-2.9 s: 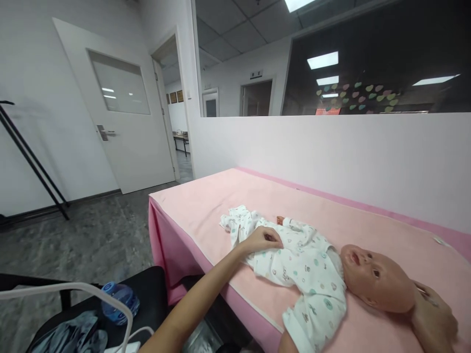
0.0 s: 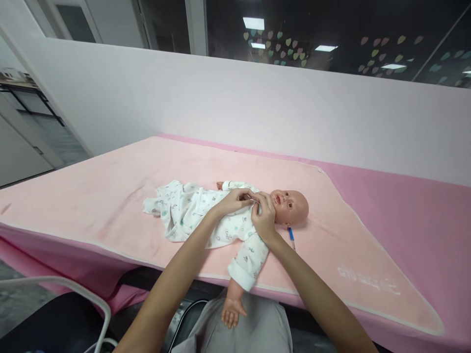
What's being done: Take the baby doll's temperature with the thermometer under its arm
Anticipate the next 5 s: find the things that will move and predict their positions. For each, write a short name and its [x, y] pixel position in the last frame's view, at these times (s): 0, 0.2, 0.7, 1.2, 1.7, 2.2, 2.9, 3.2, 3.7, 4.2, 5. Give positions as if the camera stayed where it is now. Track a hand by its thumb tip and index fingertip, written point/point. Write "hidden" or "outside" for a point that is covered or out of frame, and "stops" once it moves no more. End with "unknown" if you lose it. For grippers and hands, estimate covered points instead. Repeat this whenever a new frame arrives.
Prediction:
left hand: [255, 202]/[256, 201] [255, 203]/[256, 199] [254, 200]/[255, 195] [250, 196]/[251, 196] [237, 216]/[240, 211] [241, 208]/[239, 206] [240, 207]/[241, 205] [239, 205]/[240, 206] [219, 215]/[221, 213] [221, 216]/[220, 214] [248, 181]/[251, 173]
right hand: [259, 204]/[251, 196] [259, 204]/[250, 197] [256, 205]/[249, 197] [257, 205]/[249, 199] [258, 208]/[250, 203] [257, 208]/[250, 203] [260, 209]/[251, 203] [262, 209]/[254, 203] [263, 207]/[255, 201] [262, 207]/[254, 201] [296, 252]/[299, 249]

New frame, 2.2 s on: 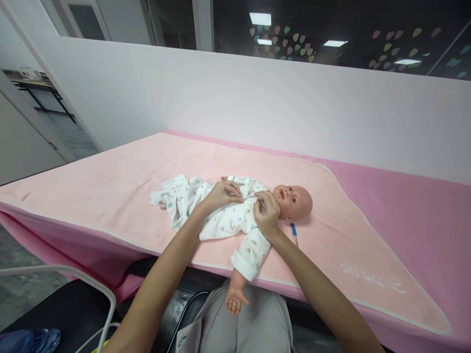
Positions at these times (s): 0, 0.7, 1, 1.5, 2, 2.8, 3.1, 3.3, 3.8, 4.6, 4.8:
left hand: [244, 202]/[243, 199] [244, 200]/[245, 199] [242, 198]/[244, 199] [223, 208]/[225, 206] [225, 209]/[224, 207] [252, 174]/[255, 167] [264, 198]/[263, 193] [259, 199]/[262, 193] [252, 179]/[255, 175] [245, 179]/[246, 174] [242, 183]/[247, 171]
right hand: [261, 202]/[254, 196] [263, 203]/[255, 196] [265, 202]/[257, 196] [266, 201]/[259, 194] [265, 200]/[258, 194] [299, 246]/[302, 244] [302, 266]/[306, 262] [300, 261]/[302, 256] [312, 260]/[312, 261] [258, 189]/[254, 192] [259, 191]/[255, 192]

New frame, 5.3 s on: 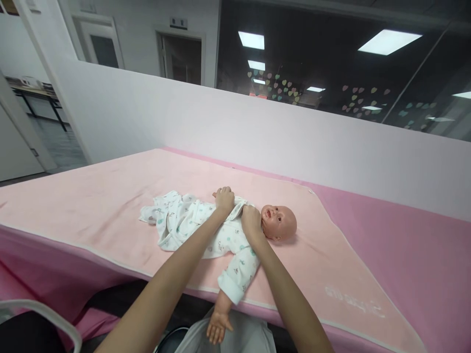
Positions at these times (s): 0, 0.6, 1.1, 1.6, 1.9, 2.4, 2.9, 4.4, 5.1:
right hand: [249, 210]/[245, 213] [265, 203]/[266, 214] [270, 197]/[273, 211] [275, 203]/[275, 210] [286, 203]/[278, 207] [290, 206]/[274, 210] [302, 203]/[294, 199] unknown

